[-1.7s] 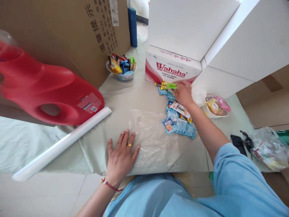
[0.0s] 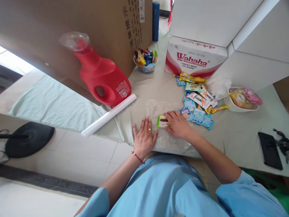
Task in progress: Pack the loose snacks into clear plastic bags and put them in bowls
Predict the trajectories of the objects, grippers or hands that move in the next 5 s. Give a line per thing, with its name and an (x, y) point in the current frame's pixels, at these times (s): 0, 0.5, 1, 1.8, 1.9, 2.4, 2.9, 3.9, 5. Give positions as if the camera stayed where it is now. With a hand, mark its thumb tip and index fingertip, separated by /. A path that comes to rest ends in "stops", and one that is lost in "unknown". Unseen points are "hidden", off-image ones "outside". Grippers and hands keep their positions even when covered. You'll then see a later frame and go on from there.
green-edged cracker packets: (164, 122) (168, 121) (166, 124) (167, 125) (167, 125) (167, 125) (165, 126) (158, 125) (169, 124)
clear plastic sheet: (166, 128) (166, 128) (166, 128) (165, 131) (166, 132) (162, 128) (165, 126) (164, 121) (165, 121)
left hand: (156, 131)/(151, 120) (155, 132)/(149, 121) (145, 131)/(142, 121) (152, 126)/(149, 115) (157, 124)/(151, 114) (138, 119)/(138, 113) (150, 136)/(152, 126) (149, 127)/(153, 122) (149, 124)/(151, 127)
right hand: (167, 127)/(163, 116) (168, 127)/(167, 116) (173, 133)/(170, 124) (183, 146)/(178, 145) (183, 146)/(178, 145) (183, 146)/(178, 144) (188, 142)/(183, 140) (158, 132)/(154, 120) (178, 120)/(175, 121)

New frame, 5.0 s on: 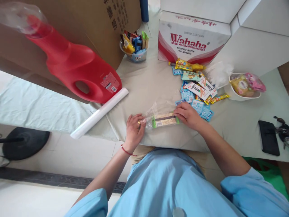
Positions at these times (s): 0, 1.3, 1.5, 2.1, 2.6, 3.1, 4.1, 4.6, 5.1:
green-edged cracker packets: (165, 120) (162, 115) (163, 114) (163, 115) (160, 115) (161, 115) (163, 115) (152, 113) (155, 109)
clear plastic sheet: (162, 115) (160, 112) (159, 109) (158, 110) (160, 116) (162, 117) (164, 116) (152, 113) (156, 109)
left hand: (144, 120)/(147, 123) (161, 123)/(166, 118) (162, 122)/(167, 118) (161, 119)/(163, 116) (152, 126)/(155, 128) (150, 116)/(145, 109) (161, 127)/(162, 114) (161, 127)/(164, 119) (148, 115)/(147, 115)
right hand: (175, 114)/(172, 115) (148, 104)/(148, 105) (139, 93)/(147, 98) (158, 101)/(156, 101) (160, 123)/(150, 121) (158, 127)/(152, 123) (175, 113)/(174, 114) (158, 109)/(158, 110) (152, 124)/(152, 112)

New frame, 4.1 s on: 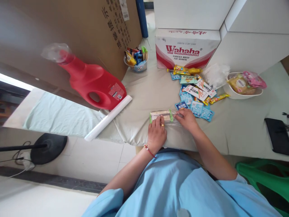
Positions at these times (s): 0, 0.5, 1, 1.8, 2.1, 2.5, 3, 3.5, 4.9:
green-edged cracker packets: (162, 116) (147, 114) (153, 109) outside (263, 61) (251, 70) outside stops
clear plastic sheet: (163, 117) (147, 114) (153, 109) outside (263, 61) (251, 70) outside stops
white bowl of snacks: (244, 86) (244, 86) (244, 86) (244, 86) (244, 86) (244, 86) (245, 82) (279, 83) (287, 74)
left hand: (162, 128)/(163, 116) (163, 129)/(165, 121) (150, 118)/(149, 117) (149, 130)/(145, 127) (149, 132)/(149, 128) (149, 134)/(149, 129) (148, 134)/(148, 129) (148, 135)/(147, 129) (187, 120)/(185, 122)
right hand: (175, 115)/(175, 115) (159, 111)/(159, 113) (154, 126)/(154, 115) (278, 60)/(281, 58) (247, 63)/(245, 66) (243, 72)/(239, 74) (233, 93)/(231, 83) (265, 90)/(266, 80) (184, 122)/(187, 126)

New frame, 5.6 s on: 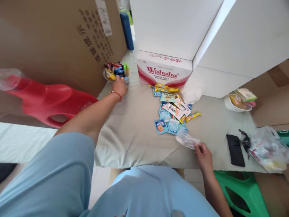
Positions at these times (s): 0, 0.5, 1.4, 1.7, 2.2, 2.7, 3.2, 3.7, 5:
white bowl of snacks: (238, 102) (238, 102) (238, 102) (238, 102) (238, 102) (232, 106) (225, 111) stops
light blue bowl of snacks: (116, 74) (139, 100) stops
clear plastic sheet: (187, 140) (183, 138) (165, 137) (156, 138) (151, 146) (158, 138) (156, 143) (154, 151) (160, 139)
left hand: (127, 85)/(125, 80) (141, 118)/(140, 111) (162, 146)/(158, 145) (150, 140)/(147, 142) (144, 144)/(140, 147) (152, 142)/(146, 143) (151, 145)/(146, 147) (153, 142)/(151, 144) (159, 149)/(154, 146)
right hand: (195, 144)/(196, 148) (188, 140)/(190, 144) (162, 142)/(163, 142) (183, 127)/(182, 127) (226, 109)/(231, 105) unknown

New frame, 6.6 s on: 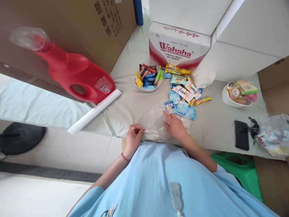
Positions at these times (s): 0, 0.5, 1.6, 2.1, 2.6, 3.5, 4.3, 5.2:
clear plastic sheet: (160, 125) (163, 123) (155, 122) (159, 124) stops
white snack packets: (187, 92) (187, 92) (187, 92) (187, 92) (185, 89) (185, 103) (160, 121) (167, 119)
left hand: (143, 129)/(140, 128) (147, 117)/(149, 117) (147, 115)/(150, 108) (151, 114)/(147, 105) (149, 118)/(146, 109) (149, 118)/(147, 109) (148, 118)/(145, 108) (145, 121)/(142, 110)
right hand: (165, 122)/(162, 113) (154, 123)/(152, 112) (158, 130)/(157, 120) (169, 121)/(166, 115) (181, 98)/(187, 92) (185, 105)/(185, 108) (163, 130)/(161, 120) (170, 126)/(168, 114)

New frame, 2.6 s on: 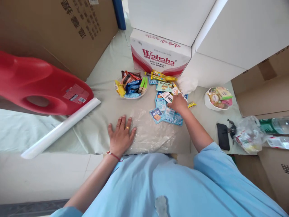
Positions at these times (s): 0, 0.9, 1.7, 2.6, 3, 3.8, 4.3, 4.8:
clear plastic sheet: (151, 133) (151, 133) (151, 133) (151, 133) (151, 133) (151, 133) (149, 134) (146, 125)
white snack packets: (171, 95) (171, 111) (146, 131) (153, 128) (146, 132) (145, 131) (150, 131) (150, 131)
left hand: (135, 128)/(131, 118) (135, 129)/(132, 119) (133, 129)/(129, 118) (130, 133)/(126, 121) (131, 133)/(126, 121) (129, 134)/(122, 122) (124, 153)/(128, 152) (126, 125)/(124, 125)
right hand: (168, 104)/(173, 98) (171, 114)/(171, 115) (151, 140)/(147, 130) (158, 135)/(155, 123) (152, 136)/(145, 126) (152, 135)/(147, 125) (168, 151)/(165, 151) (166, 120)/(164, 119)

